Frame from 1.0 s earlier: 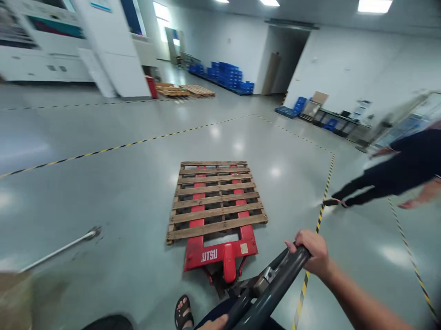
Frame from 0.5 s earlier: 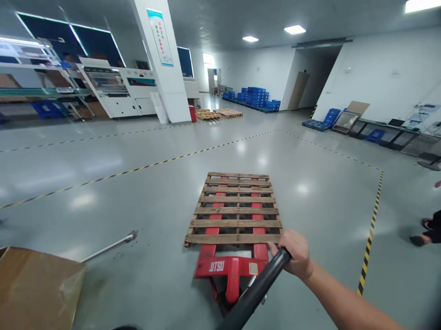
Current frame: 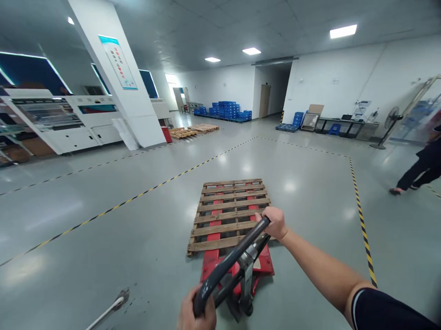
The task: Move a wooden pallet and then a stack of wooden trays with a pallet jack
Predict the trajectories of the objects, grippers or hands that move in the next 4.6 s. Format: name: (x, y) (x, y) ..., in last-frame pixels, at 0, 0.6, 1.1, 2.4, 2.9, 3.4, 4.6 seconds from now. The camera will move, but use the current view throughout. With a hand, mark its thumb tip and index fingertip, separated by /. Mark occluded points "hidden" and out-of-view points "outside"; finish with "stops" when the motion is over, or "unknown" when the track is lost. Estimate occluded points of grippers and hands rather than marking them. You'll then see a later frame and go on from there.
red pallet jack: (240, 261) (220, 202) (213, 171) (219, 136) (225, 127) (234, 122) (244, 116)
wooden pallet: (232, 211) (221, 176) (217, 153) (222, 126) (226, 121) (237, 116) (244, 111)
left hand: (200, 281)/(195, 280) (184, 192)/(182, 193) (191, 163)/(189, 164) (211, 130)/(211, 131) (218, 123)/(217, 123) unknown
right hand: (258, 213)/(264, 220) (231, 173)/(236, 178) (225, 151)/(228, 155) (229, 127)/(230, 129) (233, 120)/(234, 121) (239, 118)/(239, 118) (251, 111)/(251, 111)

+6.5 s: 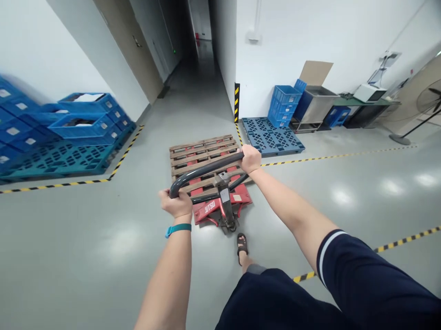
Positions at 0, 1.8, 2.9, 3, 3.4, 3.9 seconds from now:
red pallet jack: (223, 202) (176, 83) (181, 67) (180, 66) (181, 60) (181, 60)
wooden pallet: (208, 164) (173, 69) (178, 57) (176, 56) (178, 50) (180, 49)
right hand: (239, 150)/(240, 153) (187, 73)/(188, 73) (190, 56)/(191, 57) (190, 55)/(191, 56) (191, 49)/(192, 51) (188, 49)/(190, 51)

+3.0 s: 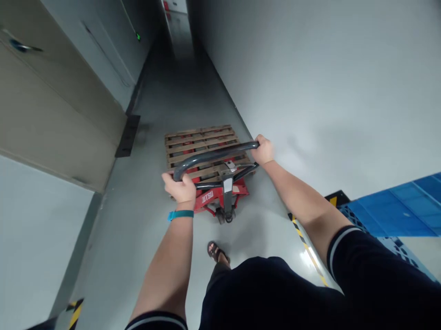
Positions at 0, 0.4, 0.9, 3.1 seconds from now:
red pallet jack: (224, 192) (216, 151) (218, 156) (233, 148)
wooden pallet: (205, 153) (202, 115) (209, 117) (227, 108)
left hand: (182, 175)/(177, 173) (180, 134)/(174, 131) (172, 140)/(164, 136) (186, 122)/(179, 124)
right hand: (252, 143)/(254, 146) (243, 112)/(245, 116) (240, 116)/(241, 118) (253, 119)/(255, 116)

